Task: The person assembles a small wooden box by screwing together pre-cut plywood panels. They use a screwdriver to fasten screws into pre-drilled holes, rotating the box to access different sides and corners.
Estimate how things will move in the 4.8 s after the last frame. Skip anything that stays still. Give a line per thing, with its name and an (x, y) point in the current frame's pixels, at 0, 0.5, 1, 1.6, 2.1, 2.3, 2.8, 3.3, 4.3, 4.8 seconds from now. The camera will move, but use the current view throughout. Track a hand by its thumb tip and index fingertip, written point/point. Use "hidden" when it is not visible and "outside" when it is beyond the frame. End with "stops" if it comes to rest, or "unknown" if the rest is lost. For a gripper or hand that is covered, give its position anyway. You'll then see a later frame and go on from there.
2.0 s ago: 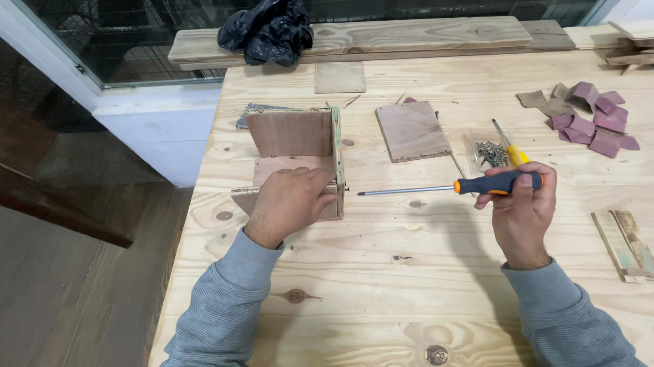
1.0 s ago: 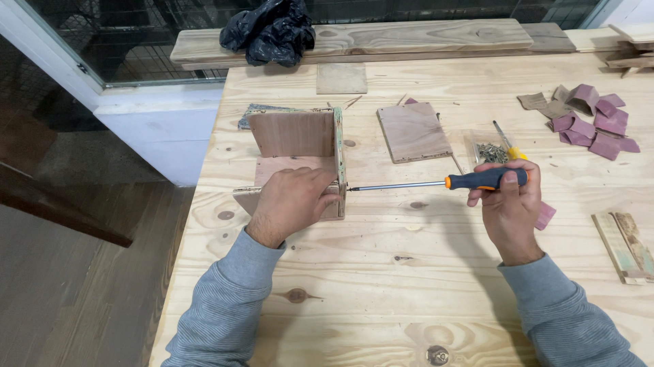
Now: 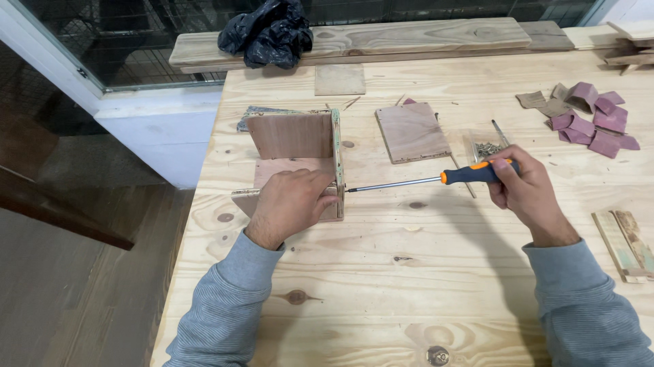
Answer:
blue and orange screwdriver: (443, 177) (447, 176) (446, 177) (449, 178) (448, 178) (449, 175) (450, 180) (449, 178) (397, 198) (352, 178)
left hand: (337, 199)/(323, 189) (338, 200)/(324, 188) (337, 201)/(327, 189) (337, 199)/(325, 186) (338, 200)/(325, 186) (337, 200)/(325, 186) (335, 200)/(338, 166) stops
right hand: (497, 159)/(490, 167) (499, 177)/(507, 161) (501, 167)/(493, 151) (507, 169)/(505, 160) (517, 155)/(497, 150) (505, 191)/(507, 157) (502, 162)/(493, 161) (501, 168)/(492, 147) (417, 212)/(416, 193) (349, 189)/(353, 200)

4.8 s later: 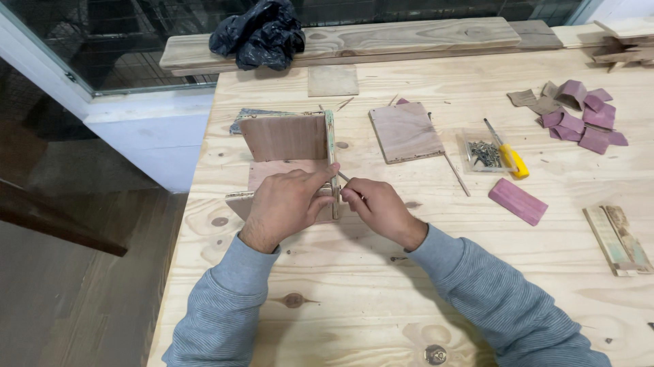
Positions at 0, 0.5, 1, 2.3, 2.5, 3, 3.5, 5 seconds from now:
blue and orange screwdriver: (346, 178) (346, 178) (346, 178) (443, 157) (440, 157) (437, 158) (436, 158) (379, 183)
right hand: (344, 189)/(348, 200) (346, 190)/(346, 198) (412, 150)/(415, 148) (496, 135)/(509, 126) (494, 137)/(508, 131) (490, 140)/(503, 132) (493, 166)/(488, 127) (385, 191)/(385, 183)

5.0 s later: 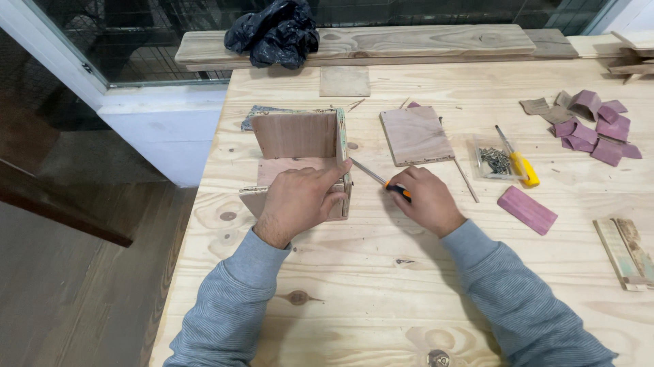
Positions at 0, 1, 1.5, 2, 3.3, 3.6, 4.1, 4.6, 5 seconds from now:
blue and orange screwdriver: (387, 185) (399, 169) (399, 169) (399, 169) (410, 151) (433, 146) (427, 145) stops
left hand: (343, 197)/(347, 166) (342, 197)/(345, 166) (343, 198)/(345, 167) (343, 198)/(345, 168) (334, 204)/(330, 171) (335, 136)/(322, 124) (348, 155)/(332, 127) (345, 154)/(340, 127) (344, 154)/(341, 127)
right hand: (393, 194)/(393, 185) (356, 183)/(357, 174) (357, 187)/(355, 182) (368, 181)/(363, 181) (442, 153)/(446, 145) (469, 148)/(473, 141) (463, 147)/(469, 140) stops

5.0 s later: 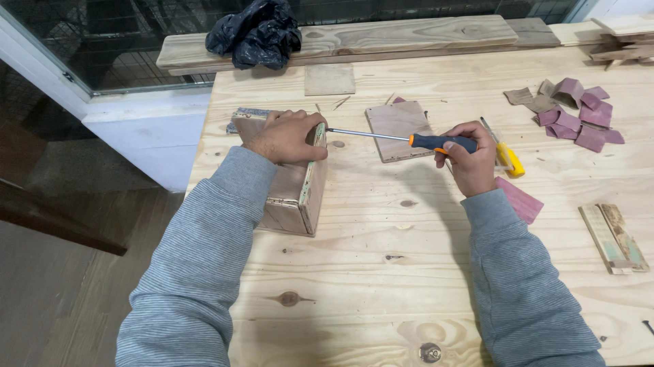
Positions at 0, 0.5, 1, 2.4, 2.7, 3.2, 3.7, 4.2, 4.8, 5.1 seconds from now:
right hand: (444, 143)/(453, 135) (471, 127)/(446, 145) (461, 135)/(456, 132) (457, 152)/(461, 122) (456, 145)/(455, 123) (453, 139)/(451, 135) (447, 144)/(448, 139) (446, 144)/(448, 139) (442, 149)/(445, 135) (441, 154)/(443, 139)

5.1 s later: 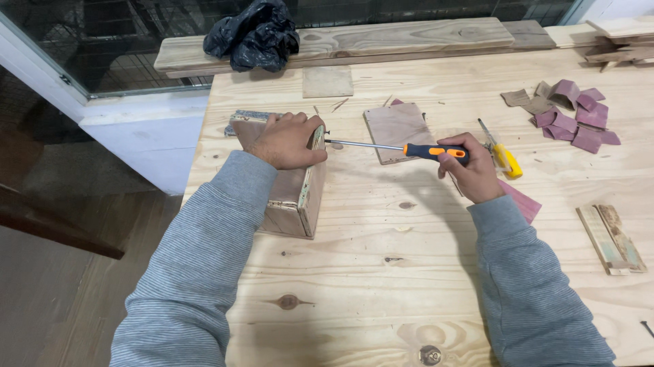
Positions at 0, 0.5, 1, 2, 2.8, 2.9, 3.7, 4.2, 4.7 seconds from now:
dark screw: (325, 141) (324, 140) (325, 140) (324, 140) (325, 140) (325, 140) (320, 138) (312, 145) (312, 144)
left hand: (328, 154)/(319, 130) (329, 153)/(320, 130) (327, 153)/(319, 131) (326, 154)/(319, 131) (326, 153)/(319, 129) (327, 153)/(319, 129) (323, 149)/(311, 131) (313, 155)/(303, 138) (314, 155)/(302, 138)
right hand: (439, 154)/(441, 140) (442, 153)/(449, 133) (447, 143)/(430, 156) (461, 145)/(442, 146) (449, 156)/(452, 147) (442, 162)/(460, 137) (446, 149)/(431, 157) (436, 143)/(439, 134) (439, 140)/(431, 131)

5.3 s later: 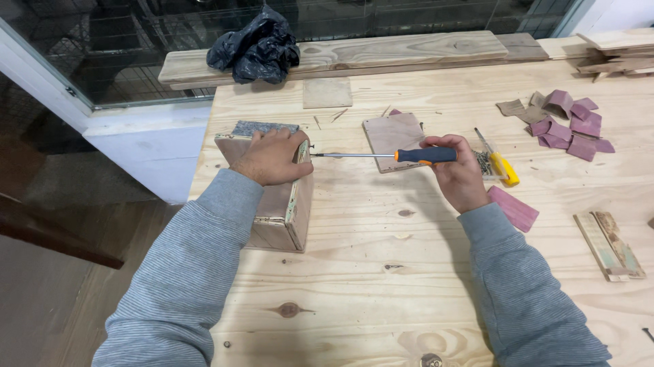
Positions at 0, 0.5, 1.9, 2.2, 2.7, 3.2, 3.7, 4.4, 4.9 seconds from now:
right hand: (437, 164)/(441, 140) (439, 152)/(433, 141) (434, 155)/(432, 155) (428, 156)/(427, 156) (428, 156)/(428, 156) (429, 156)/(428, 157) (429, 157)/(429, 157) (424, 163)/(425, 151) (444, 147)/(428, 148)

